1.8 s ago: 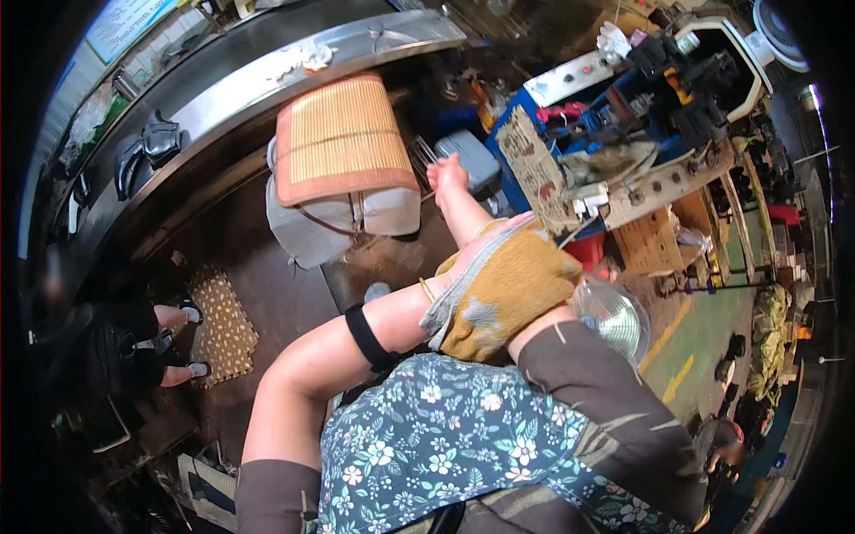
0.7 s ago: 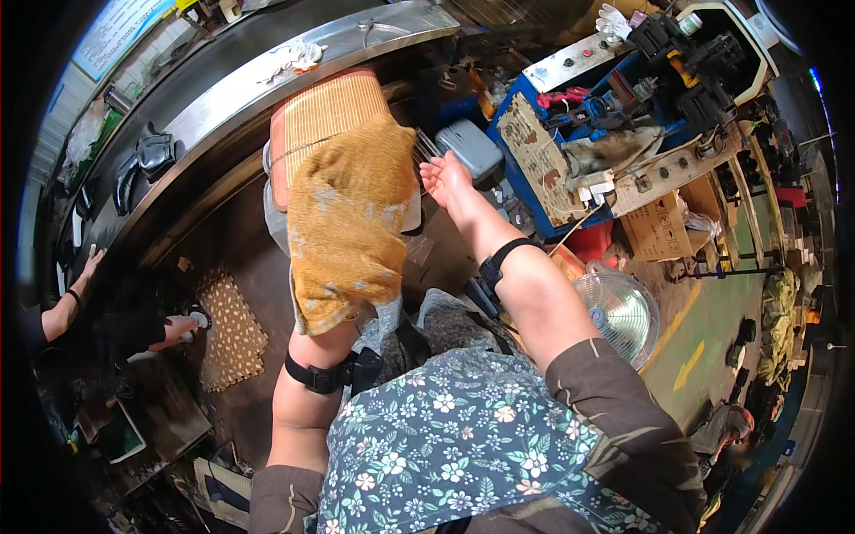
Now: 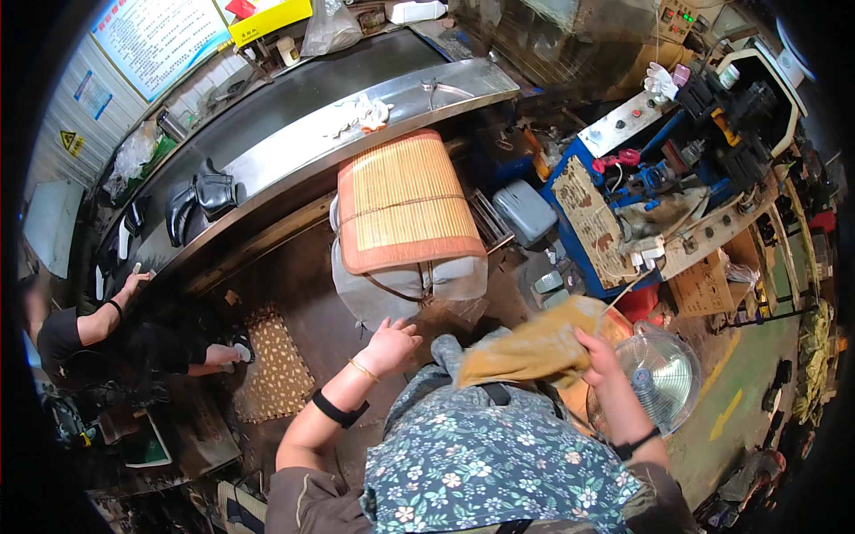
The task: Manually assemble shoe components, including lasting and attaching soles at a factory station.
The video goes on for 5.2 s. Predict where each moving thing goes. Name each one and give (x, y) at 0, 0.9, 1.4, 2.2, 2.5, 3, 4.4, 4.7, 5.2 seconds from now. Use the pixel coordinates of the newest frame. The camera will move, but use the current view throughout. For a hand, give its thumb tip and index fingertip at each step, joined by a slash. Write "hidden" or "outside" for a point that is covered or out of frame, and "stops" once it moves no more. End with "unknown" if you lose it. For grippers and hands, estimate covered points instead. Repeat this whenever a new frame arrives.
yellow towel: (537, 347) (597, 207) (524, 118) outside outside outside stops
black leather ankle boot: (180, 215) (180, 215) (180, 215) (180, 215) (180, 215) (180, 215) (181, 214) (230, 173) (447, 65)
left hand: (409, 366)/(422, 337) (418, 267)/(418, 228) (371, 142)/(369, 124) (368, 132)/(369, 119) (368, 136)/(371, 123) (366, 132)/(368, 117) (195, 238)/(176, 240) (226, 200)/(231, 199) (406, 76)/(437, 77)
right hand: (576, 332)/(566, 322) (606, 224)/(601, 213) (522, 122)/(520, 120) outside outside (434, 138)/(433, 134) (471, 177)/(471, 176) (461, 156)/(462, 157) (461, 56)/(477, 43)

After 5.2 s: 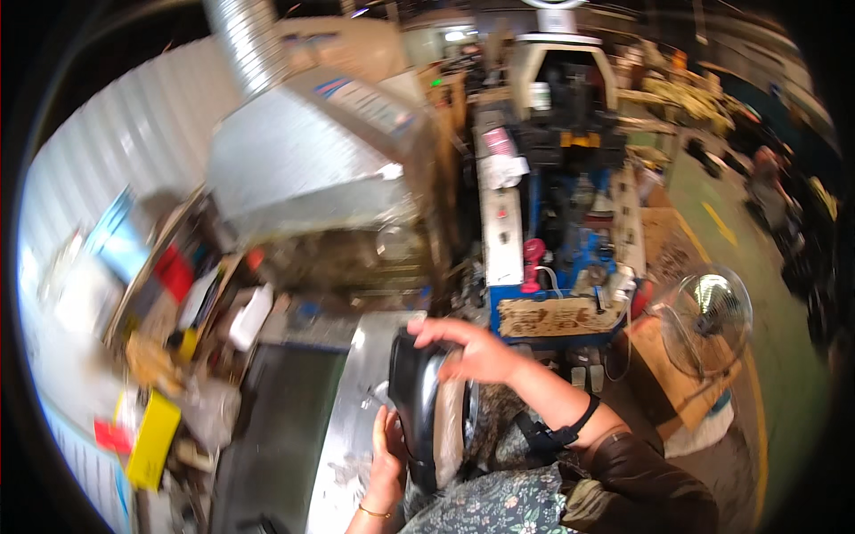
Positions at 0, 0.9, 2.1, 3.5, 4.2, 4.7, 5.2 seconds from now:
black leather ankle boot: (427, 407) (439, 421) (443, 427) (428, 421) (413, 407) (415, 413) (415, 401)
left hand: (402, 455)/(400, 408) (440, 408)/(408, 374) (426, 392)/(418, 379) (388, 377)/(411, 377) (402, 377)/(421, 379) (395, 384)/(414, 382) (396, 363)/(418, 366)
right hand: (436, 388)/(419, 352) (416, 403)/(405, 386) (450, 404)/(459, 417) (432, 411)/(443, 393) (404, 378)/(400, 376) (410, 372)/(395, 374) (402, 357)/(389, 366)

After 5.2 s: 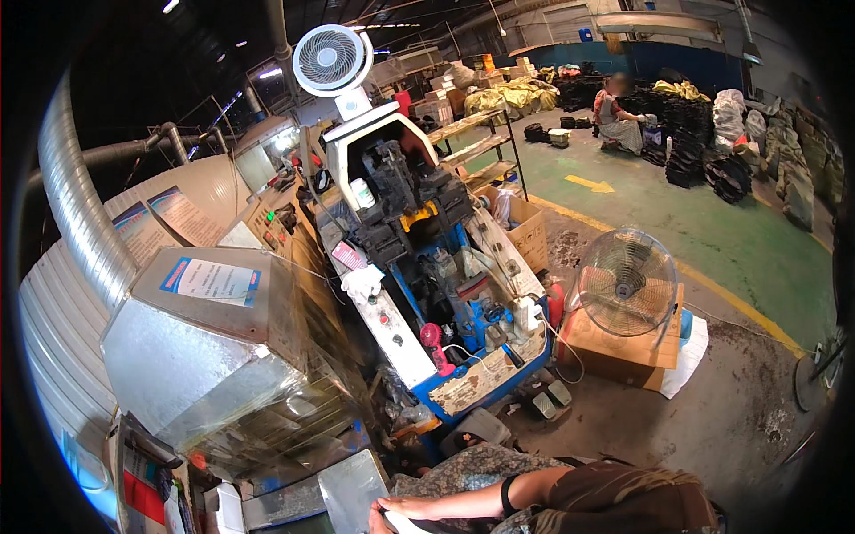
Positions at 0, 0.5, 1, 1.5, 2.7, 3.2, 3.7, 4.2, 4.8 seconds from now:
black leather ankle boot: (412, 523) (396, 527) (415, 532) (523, 487) (306, 437) stops
left hand: (370, 511)/(390, 500) (369, 501)/(383, 493) (377, 499)/(383, 493) (435, 509)/(411, 493) outside outside outside outside outside
right hand: (374, 498)/(369, 509) (370, 509)/(374, 512) (391, 523)/(374, 515) (535, 452)/(527, 461) (488, 502)/(479, 501) outside outside outside (395, 529)/(368, 532)

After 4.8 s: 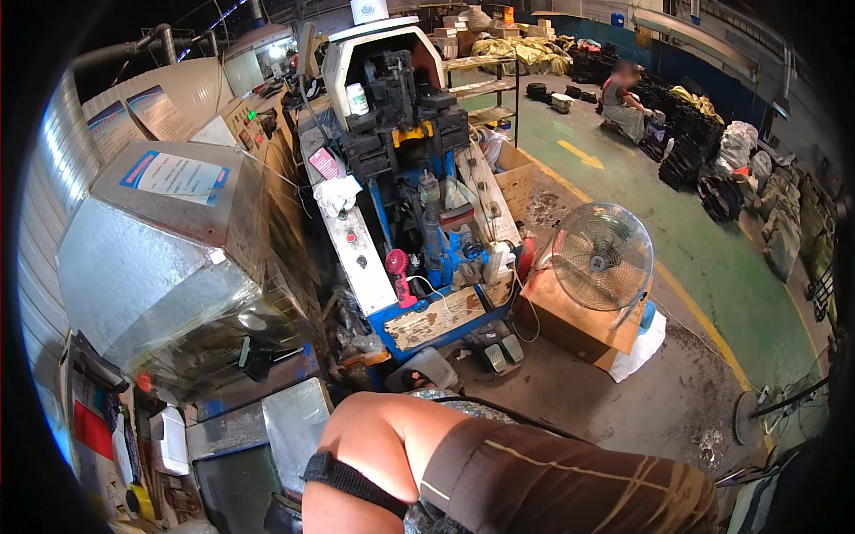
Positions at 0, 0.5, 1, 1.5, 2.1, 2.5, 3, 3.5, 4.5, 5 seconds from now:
black leather ankle boot: (283, 515) (280, 516) (324, 480) (399, 480) (388, 461) (408, 475) (395, 474) (384, 484) (398, 489) (390, 497)
left hand: (335, 498)/(339, 488) (324, 475)/(336, 461) (323, 523)/(349, 495) (388, 457)/(339, 437) (350, 442)/(332, 434) (370, 455)/(352, 448) (342, 474)/(353, 467) (359, 486)/(356, 479) (369, 447)/(364, 433) (383, 472)/(346, 451)
right hand: (353, 488)/(321, 488) (347, 465)/(306, 464) (330, 445)/(293, 417) (371, 458)/(349, 436) (392, 419)/(403, 440) (380, 452)/(399, 450) (385, 464)/(382, 449) (389, 475)/(383, 447) (366, 433)/(358, 440) (353, 449)/(343, 445)

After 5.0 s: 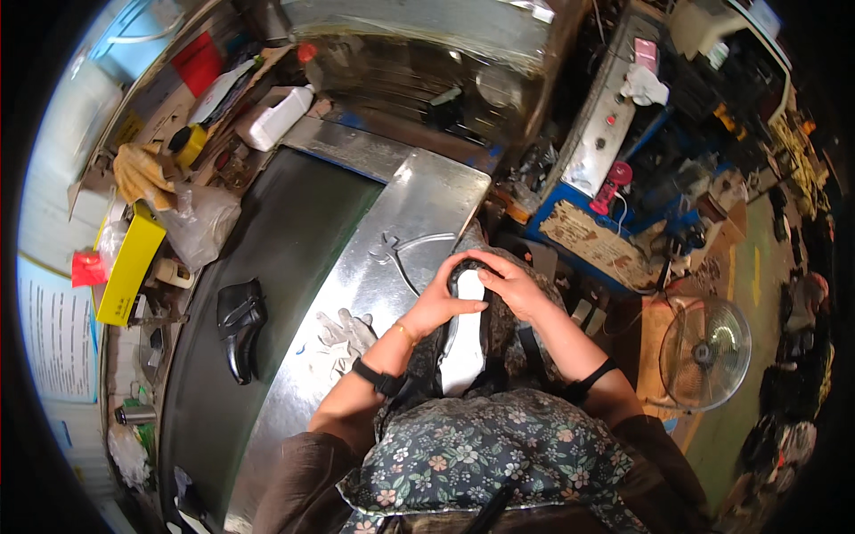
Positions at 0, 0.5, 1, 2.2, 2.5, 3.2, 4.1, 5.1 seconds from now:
black leather ankle boot: (464, 334) (404, 345) (434, 327) (464, 308) (518, 351) (451, 125) stops
black leather ankle boot: (240, 326) (240, 326) (240, 326) (240, 326) (240, 326) (240, 326) (240, 326) (455, 290)
metal lasting pliers: (402, 250) (385, 261) (428, 258) (409, 230) (409, 230) (409, 230) (412, 231) (415, 224)
white work gloves: (343, 340) (343, 340) (343, 340) (343, 340) (343, 340) (343, 340) (311, 375) (345, 366)
left hand: (482, 308)/(466, 258) (402, 320)/(364, 290) (427, 304)/(387, 272) (473, 326)/(459, 276) (414, 305)/(394, 272) (387, 360)/(352, 340) (330, 375)/(330, 376) (381, 318)/(392, 298)
right hand: (482, 264)/(471, 251) (405, 274)/(408, 269) (431, 266)/(431, 264) (463, 242)/(456, 254) (570, 334)/(545, 336) (427, 225)/(427, 205) (434, 267)/(429, 251) (556, 321)/(509, 197)

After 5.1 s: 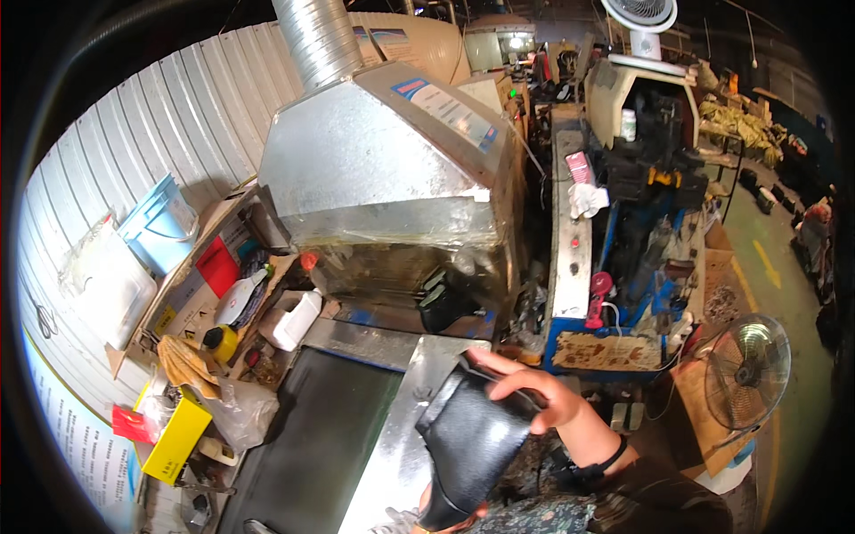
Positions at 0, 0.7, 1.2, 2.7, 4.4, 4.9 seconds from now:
black leather ankle boot: (470, 441) (508, 464) (488, 458) (470, 453) (489, 459) (589, 459)
left hand: (424, 478)/(430, 462) (510, 447)/(476, 415) (478, 429)/(458, 400) (447, 423)/(437, 437) (470, 409)/(475, 402) (567, 479)/(580, 441)
right hand: (543, 436)/(486, 368) (487, 438)/(475, 418) (496, 443)/(498, 441) (470, 447)/(488, 424) (488, 426)/(472, 406) (587, 439)/(567, 448)

